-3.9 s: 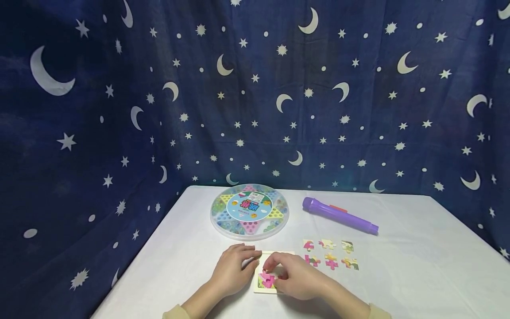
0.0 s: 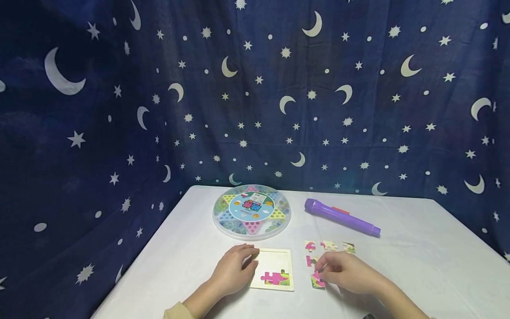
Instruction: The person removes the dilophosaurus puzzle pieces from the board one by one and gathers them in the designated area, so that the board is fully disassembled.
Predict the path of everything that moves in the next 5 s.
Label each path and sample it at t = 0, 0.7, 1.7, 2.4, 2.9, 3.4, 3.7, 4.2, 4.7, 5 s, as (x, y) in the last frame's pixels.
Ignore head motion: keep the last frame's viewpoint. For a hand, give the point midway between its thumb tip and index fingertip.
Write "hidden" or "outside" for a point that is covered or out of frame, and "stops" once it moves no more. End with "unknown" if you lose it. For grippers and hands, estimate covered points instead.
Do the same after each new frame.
right hand: (320, 277) (321, 277) (321, 279) (319, 276) (313, 273) (298, 270) (291, 269) (286, 271) (284, 277) (283, 280)

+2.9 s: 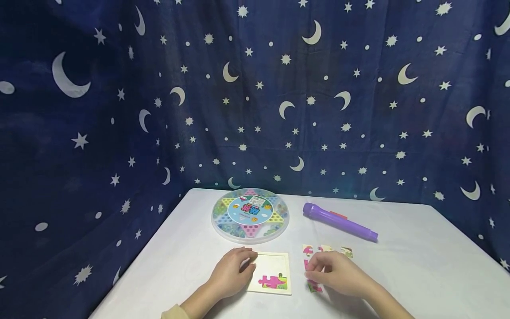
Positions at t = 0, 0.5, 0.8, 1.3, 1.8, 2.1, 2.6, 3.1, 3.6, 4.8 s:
right hand: (310, 277) (295, 274) (289, 272) (284, 274) (282, 280) (280, 283) (279, 285) (280, 286) (280, 284) (274, 285)

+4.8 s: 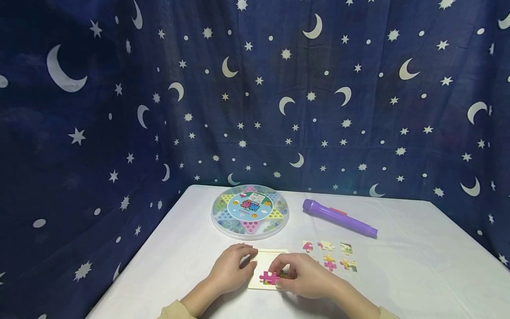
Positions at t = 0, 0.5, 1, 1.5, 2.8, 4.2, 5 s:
mostly pink puzzle piece: (271, 278) (270, 275) (274, 276) (285, 275) (301, 273) (314, 267) (319, 267)
right hand: (274, 281) (274, 277) (278, 276) (293, 275) (307, 273) (321, 267) (326, 267)

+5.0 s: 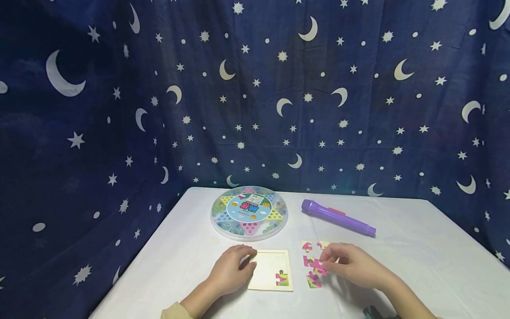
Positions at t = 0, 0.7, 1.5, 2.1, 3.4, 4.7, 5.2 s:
mostly pink puzzle piece: (318, 267) (327, 278) (332, 279) (331, 279) (331, 280) hidden hidden
right hand: (325, 267) (333, 276) (338, 278) (337, 279) (331, 279) (289, 270) (286, 276)

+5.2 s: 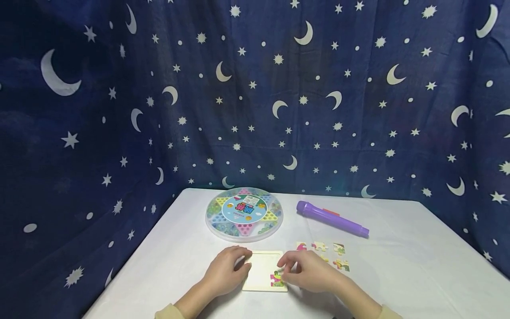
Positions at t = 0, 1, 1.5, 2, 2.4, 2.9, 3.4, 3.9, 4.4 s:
green and pink puzzle piece: (277, 280) (277, 280) (277, 279) (277, 280) (286, 277) (306, 271) (315, 272) (327, 271) hidden
right hand: (281, 276) (278, 283) (278, 279) (280, 275) (290, 271) (309, 270) (318, 269) (329, 267) unknown

